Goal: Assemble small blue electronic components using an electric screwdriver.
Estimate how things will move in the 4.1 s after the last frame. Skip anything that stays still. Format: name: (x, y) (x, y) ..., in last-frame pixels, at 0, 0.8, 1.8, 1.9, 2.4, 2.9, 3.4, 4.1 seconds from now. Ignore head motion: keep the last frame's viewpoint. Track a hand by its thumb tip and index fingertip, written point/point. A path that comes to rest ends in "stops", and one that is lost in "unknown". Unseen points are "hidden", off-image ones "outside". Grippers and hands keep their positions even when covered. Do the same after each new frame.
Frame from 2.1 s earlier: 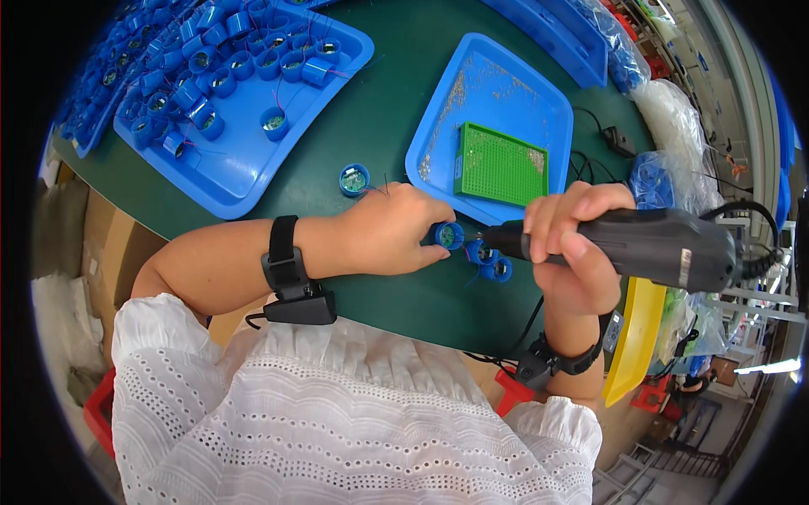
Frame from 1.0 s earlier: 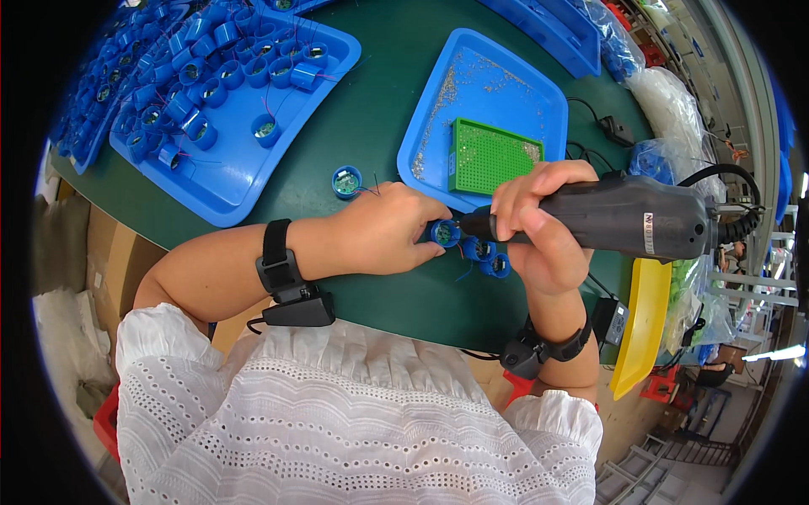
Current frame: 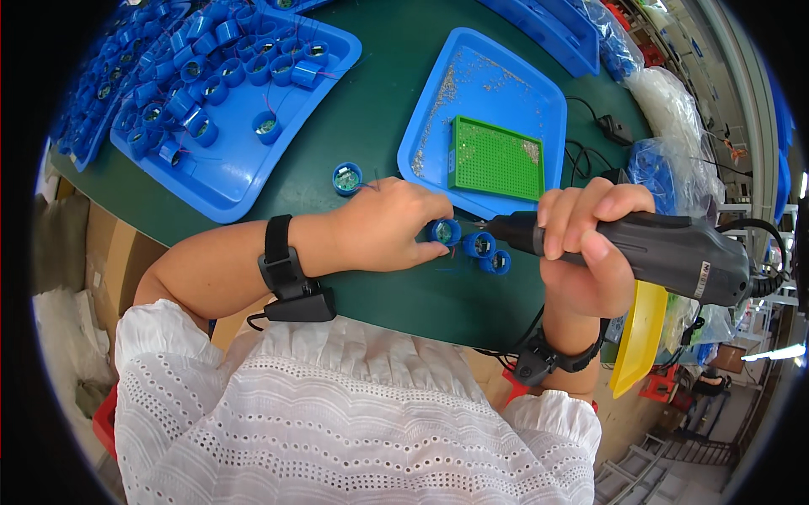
black electric screwdriver: (645, 249) (648, 269) (616, 244) (611, 243) (603, 236) (598, 241) (597, 214) (655, 188)
left hand: (436, 246)/(441, 217) (444, 229)/(442, 224) (435, 249)/(440, 222) (437, 249)/(442, 222) (436, 249)/(441, 224) (436, 251)/(440, 224) (437, 248)/(442, 223) (433, 256)/(446, 220)
right hand: (593, 245)/(613, 207) (616, 275)/(636, 230) (530, 233)/(559, 204) (518, 232)/(549, 204) (509, 226)/(536, 197) (503, 232)/(531, 207) (501, 218)/(524, 192) (624, 175)/(633, 136)

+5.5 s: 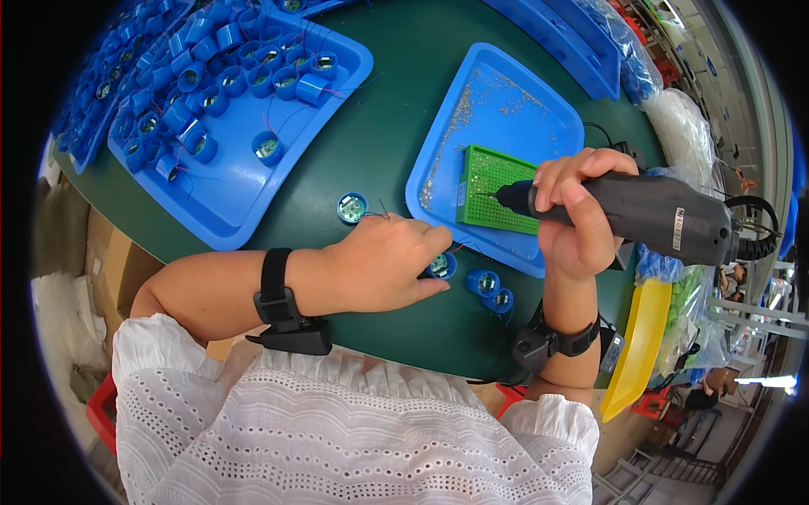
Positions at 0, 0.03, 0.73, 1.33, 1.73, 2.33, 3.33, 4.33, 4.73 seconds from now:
black electric screwdriver: (632, 210) (632, 209) (660, 268) (630, 211) (624, 198) (659, 219) (605, 292) (592, 287) (679, 360)
round blue electronic component: (440, 265) (440, 265) (443, 261) (443, 262) (445, 262) (446, 260) (449, 258) (450, 257) (372, 214)
left hand: (438, 286)/(427, 254) (439, 286)/(427, 254) (439, 281)/(438, 252) (439, 281)/(433, 250) (438, 283)/(432, 250) (437, 282)/(432, 250) (441, 281)/(438, 248) (441, 281)/(436, 254) (367, 248)/(358, 212)
right hand: (571, 187)/(594, 160) (571, 186)/(593, 159) (616, 242)/(649, 210) (571, 187)/(593, 162) (559, 176)/(582, 151) (606, 188)/(628, 160) (510, 274)/(545, 247) (489, 272)/(518, 250) (647, 344)/(684, 310)

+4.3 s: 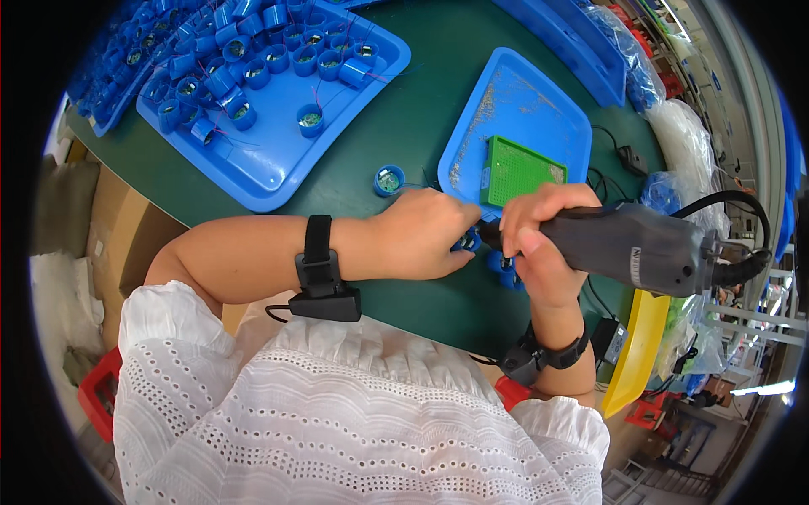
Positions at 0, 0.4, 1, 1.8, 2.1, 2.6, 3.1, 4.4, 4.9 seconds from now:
black electric screwdriver: (607, 242) (686, 308) (658, 215) (632, 187) (632, 186) (626, 179) (646, 195) (616, 279) (615, 275)
round blue electronic component: (468, 240) (402, 198) (388, 190) stops
round blue electronic component: (499, 261) (499, 261) (476, 255) (470, 247) stops
left hand: (463, 256)/(459, 231) (398, 219)/(393, 184) (470, 271)/(481, 247) (464, 262)/(465, 237) (458, 256)/(463, 233) (462, 258)/(469, 231) stops
right hand: (519, 231)/(544, 211) (658, 293)/(685, 263) (621, 192)/(635, 171) (578, 167)/(596, 146) (576, 167)/(594, 145) (564, 158)/(582, 137) (599, 172)/(619, 148) (553, 268)/(580, 246) (539, 262)/(567, 240)

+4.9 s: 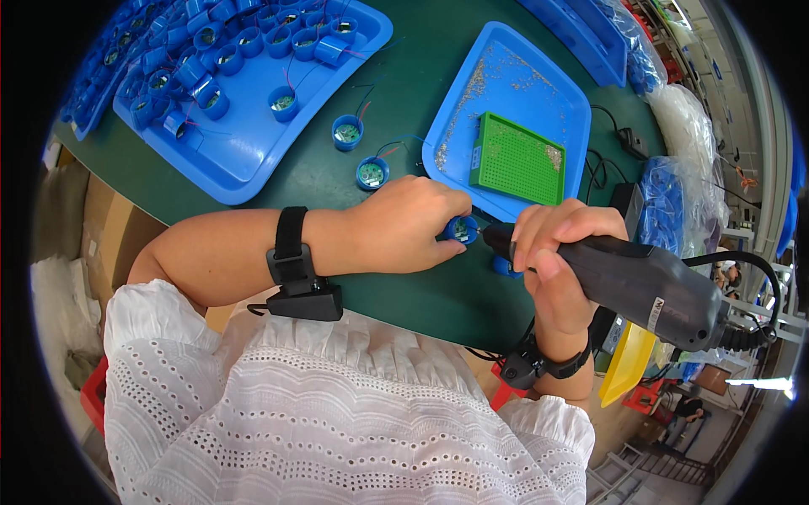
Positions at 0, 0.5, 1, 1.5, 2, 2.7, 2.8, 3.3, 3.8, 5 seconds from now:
black electric screwdriver: (619, 275) (619, 235) (656, 265) (645, 174) (636, 169) (646, 182) (659, 200) (641, 262) (625, 251) (635, 271)
right hand: (534, 258)/(566, 233) (518, 228)/(544, 202) (572, 283)/(597, 207) (591, 146)/(611, 124) (580, 142)/(600, 120) (588, 145)/(611, 126) (610, 163)/(633, 143) (556, 250)/(590, 219) (532, 232)/(562, 206) (544, 257)/(571, 213)

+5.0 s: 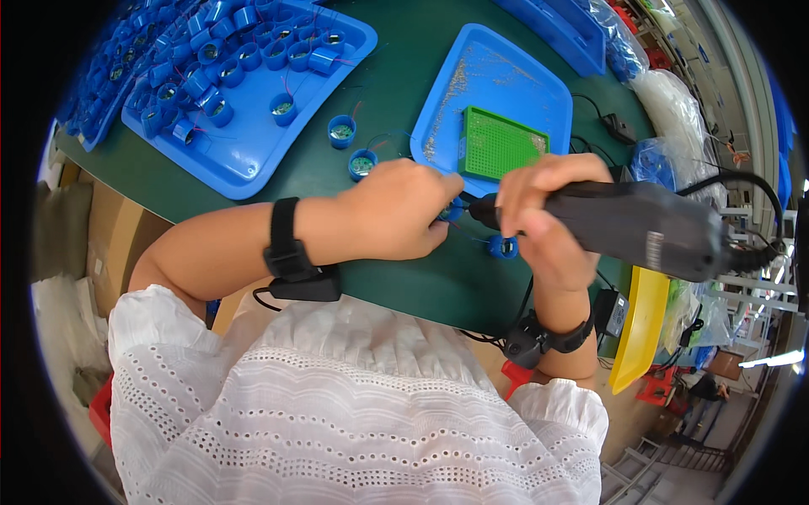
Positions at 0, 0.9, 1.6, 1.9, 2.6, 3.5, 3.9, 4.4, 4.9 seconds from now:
black electric screwdriver: (613, 221) (694, 257) (632, 152) (615, 142) (608, 133) (610, 201) (598, 198) (611, 205) (637, 224)
round blue electronic component: (450, 210) (380, 172) stops
round blue electronic component: (503, 246) (503, 246) (453, 224) (450, 220) (444, 212) stops
left hand: (434, 223)/(440, 201) (479, 275)/(502, 238) (446, 243)/(450, 212) (441, 235)/(442, 211) (434, 229)/(434, 202) (439, 226)/(438, 200) (438, 226)/(442, 200) (439, 227)/(443, 200) (456, 226)/(466, 203)
right hand: (525, 218)/(544, 174) (678, 245)/(693, 211) (578, 131)/(594, 107) (562, 124)/(576, 100) (544, 119)/(564, 96) (534, 199)/(556, 170) (515, 194)/(539, 165) (546, 208)/(563, 168) (646, 223)/(655, 187)

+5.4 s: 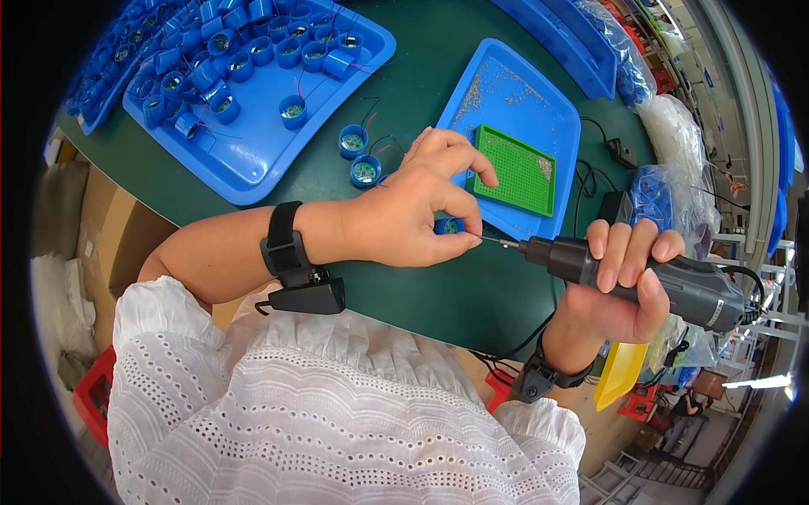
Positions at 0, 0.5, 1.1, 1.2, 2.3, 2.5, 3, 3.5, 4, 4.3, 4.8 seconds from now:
black electric screwdriver: (645, 278) (646, 276) (659, 216) (657, 212) (621, 157) (609, 120) (652, 179) (621, 224) (609, 219) (602, 219) (617, 240)
left hand: (462, 237)/(463, 234) (464, 234)/(461, 228) (449, 203)/(477, 171) (436, 227)/(468, 188) (436, 242)/(444, 216) stops
right hand: (650, 283)/(668, 246) (653, 283)/(673, 248) (631, 189)/(647, 173) (625, 184)/(642, 169) (566, 139)/(581, 119) (555, 113)/(565, 94) (603, 157)/(622, 131) (556, 219)/(572, 182) (533, 213)/(558, 187) (518, 218)/(542, 194) (540, 242)/(564, 196)

